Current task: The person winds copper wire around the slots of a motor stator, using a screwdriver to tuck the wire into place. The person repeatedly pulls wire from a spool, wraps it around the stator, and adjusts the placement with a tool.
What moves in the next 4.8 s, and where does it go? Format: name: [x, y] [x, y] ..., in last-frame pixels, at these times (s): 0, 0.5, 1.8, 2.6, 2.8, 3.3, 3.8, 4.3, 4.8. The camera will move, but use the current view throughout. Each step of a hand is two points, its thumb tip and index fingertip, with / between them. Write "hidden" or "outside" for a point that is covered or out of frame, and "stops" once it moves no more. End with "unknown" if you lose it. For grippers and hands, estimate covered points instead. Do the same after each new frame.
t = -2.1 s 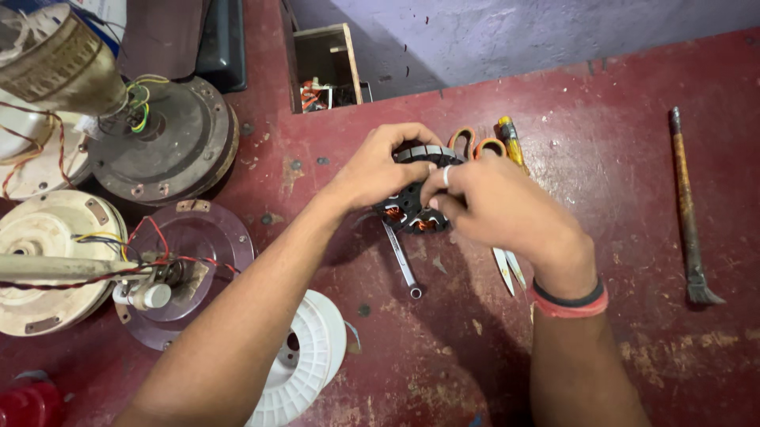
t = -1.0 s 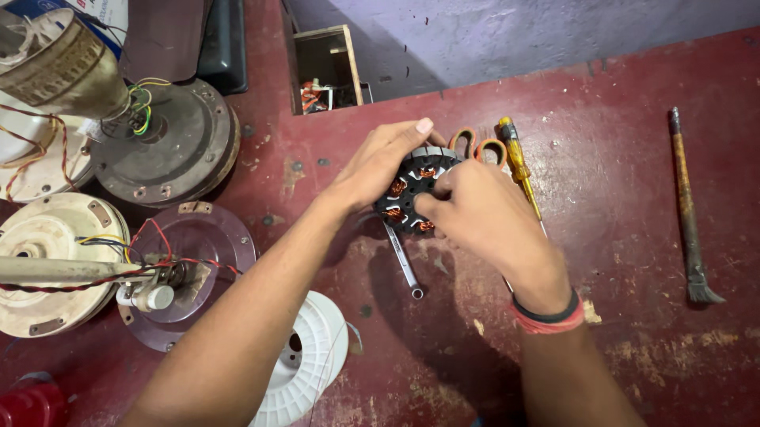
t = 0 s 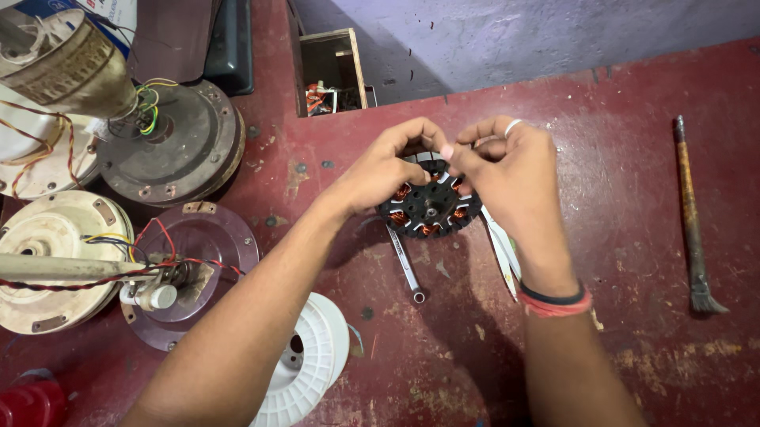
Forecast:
thin copper wire strand: [449, 151] [449, 149] [442, 286] [428, 205] [443, 235] [437, 219] [430, 204] [416, 215] [400, 273]
left hand: [424, 181]/[448, 149] [424, 182]/[443, 144] [424, 163]/[440, 135] [433, 170]/[446, 144] [436, 174]/[447, 147] [437, 173]/[438, 153] [434, 169]/[441, 152] [442, 177]/[441, 153] [443, 180]/[443, 153]
right hand: [451, 150]/[460, 145] [455, 151]/[458, 141] [461, 286]/[433, 273] [435, 204]/[427, 193] [438, 218]/[422, 210] [381, 399]/[360, 396] [444, 205]/[425, 198] [445, 209]/[432, 210] [375, 405]/[390, 396]

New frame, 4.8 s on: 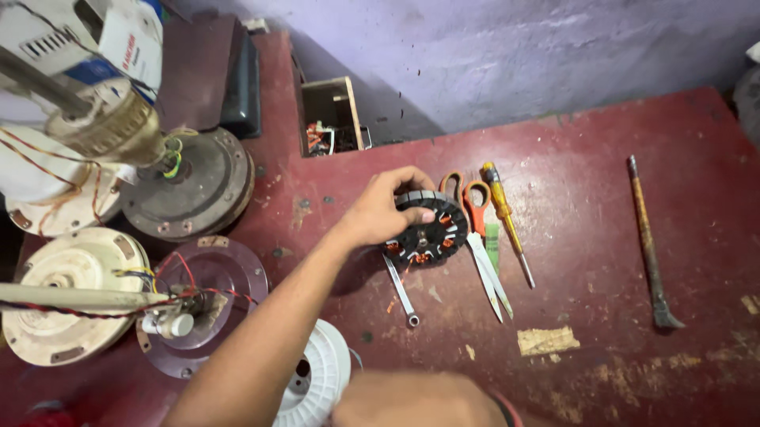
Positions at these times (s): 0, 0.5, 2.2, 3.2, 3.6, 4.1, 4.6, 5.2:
black motor stator with copper coils: [424, 228] [425, 234] [426, 285] stops
white plastic wire spool: [304, 375] [304, 375] [350, 255] [332, 275] [392, 313] [318, 405] [297, 391] [309, 398]
thin copper wire strand: [393, 302] hidden hidden [341, 354] [415, 265] [413, 271] [438, 311] [465, 284]
left hand: [429, 218]/[428, 194] [436, 197]/[425, 174] [331, 262]/[306, 198] [316, 270]/[280, 201] [371, 303]/[363, 236] outside/[368, 366] outside/[348, 362] [399, 259]/[383, 201]
right hand: outside/[387, 420] [452, 408]/[481, 405] outside [364, 374]/[358, 365] [426, 258]/[421, 246] [416, 267]/[416, 260] [444, 305]/[440, 280] [470, 284]/[467, 269]

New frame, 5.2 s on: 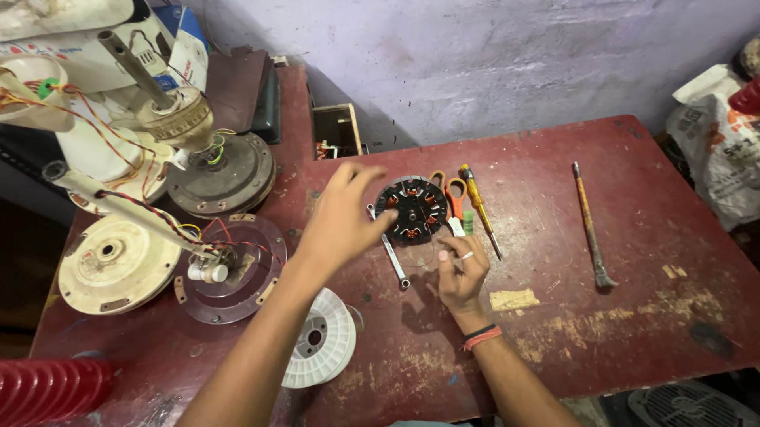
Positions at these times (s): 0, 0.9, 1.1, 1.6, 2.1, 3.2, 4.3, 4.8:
black motor stator with copper coils: [412, 210] [410, 208] [412, 204] [414, 208] [412, 212] [405, 214] [405, 194] [417, 211]
thin copper wire strand: [441, 250] [435, 246] [430, 241] [416, 253] [418, 238] [407, 238] [426, 233] [445, 232]
left hand: [391, 219]/[379, 176] [414, 204]/[418, 181] [420, 199]/[419, 176] [420, 200]/[426, 189] [419, 200]/[421, 192] [398, 171]/[391, 178] [417, 232]/[420, 228] [408, 188]/[410, 162]
right hand: [444, 249]/[442, 239] [442, 235]/[437, 237] [437, 240]/[434, 231] [428, 237]/[431, 216] [419, 240]/[426, 217] [412, 242]/[413, 242] [426, 238]/[424, 236] [460, 228]/[445, 228]

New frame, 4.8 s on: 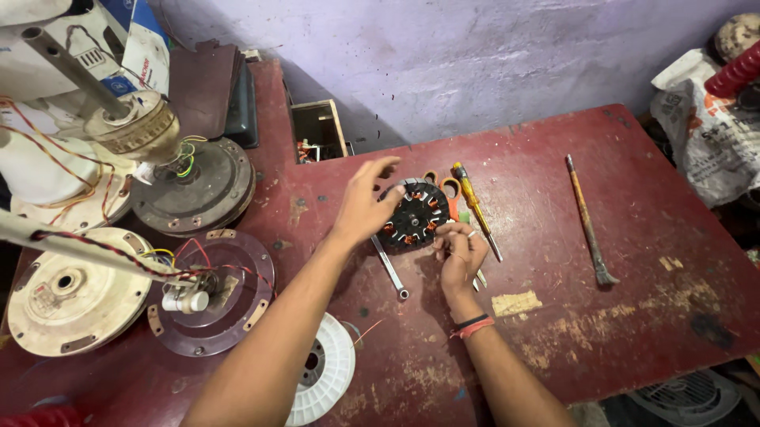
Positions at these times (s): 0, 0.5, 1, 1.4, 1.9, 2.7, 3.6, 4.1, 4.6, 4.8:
thin copper wire strand: [439, 234] [407, 208] [404, 210] [412, 255] [413, 236] [411, 257] [405, 216] [417, 311] [425, 239] [424, 218]
left hand: [399, 190]/[399, 162] [401, 196]/[399, 179] [401, 198]/[400, 181] stops
right hand: [455, 229]/[439, 229] [414, 206]/[405, 218] [407, 209]/[412, 213] [418, 264]/[414, 269] [431, 327]/[406, 334] [419, 277]/[416, 284] [411, 219]/[402, 219] [422, 361]/[414, 366] [426, 240]/[423, 237] [425, 219]/[420, 214]

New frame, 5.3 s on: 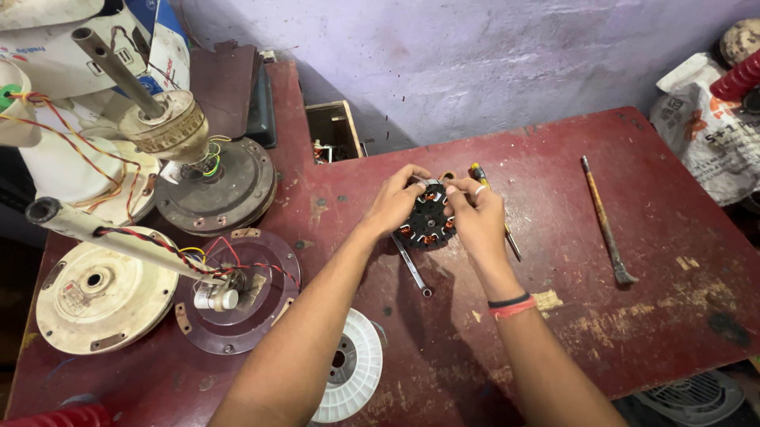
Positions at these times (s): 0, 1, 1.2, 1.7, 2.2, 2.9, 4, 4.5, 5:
thin copper wire strand: [448, 189] [441, 267] [446, 301] [428, 213] [434, 242] [436, 244] [446, 303] [448, 240] [439, 216]
left hand: [422, 185]/[427, 177] [426, 195]/[425, 184] [431, 201]/[425, 185] [428, 203]/[426, 183] [425, 202]/[428, 181] [428, 200]/[429, 181] [427, 199]/[425, 183] [420, 179]/[426, 179] [419, 176]/[426, 176]
right hand: [449, 190]/[443, 183] [443, 269]/[434, 266] [453, 289]/[438, 291] [437, 207]/[429, 212] [445, 245]/[433, 253] [462, 279]/[431, 280] [463, 410]/[452, 405] [451, 235]/[449, 231] [443, 213]/[439, 208]

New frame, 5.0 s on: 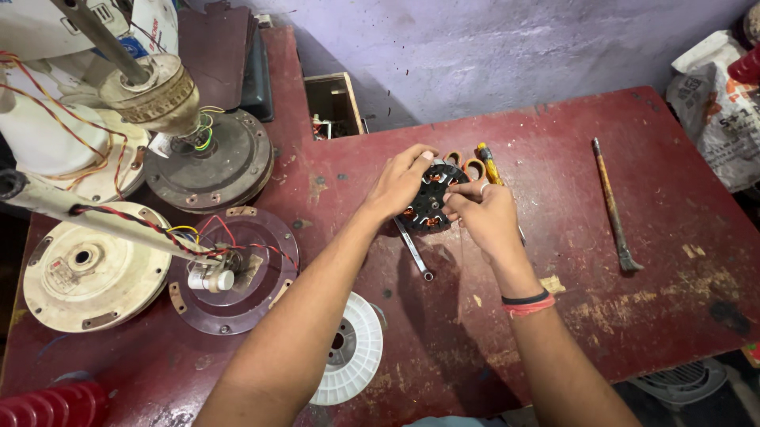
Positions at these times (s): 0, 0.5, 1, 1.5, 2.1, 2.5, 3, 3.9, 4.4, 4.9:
black motor stator with copper coils: [431, 198] [434, 197] [430, 199] [431, 198] [434, 198] [434, 199] [436, 198] [436, 198] [439, 195] [450, 204]
thin copper wire strand: [448, 197] [445, 159] [433, 179] [434, 178] [440, 183] [441, 197] [477, 300] [451, 228] [463, 324] [444, 336]
left hand: [428, 153]/[435, 153] [423, 156]/[433, 152] [417, 154]/[431, 158] [412, 150]/[421, 162] [420, 158]/[421, 160] [430, 158]/[424, 165] [439, 177]/[431, 169] [436, 176]/[428, 166] [442, 174]/[430, 158] [419, 276]/[387, 249]
right hand: [452, 193]/[447, 188] [449, 157]/[447, 154] [439, 183]/[435, 178] [439, 183]/[435, 175] [446, 187]/[441, 181] [450, 200]/[446, 197] [471, 253]/[453, 252] [458, 238]/[447, 242] [490, 372]/[473, 376] [453, 348]/[450, 322]

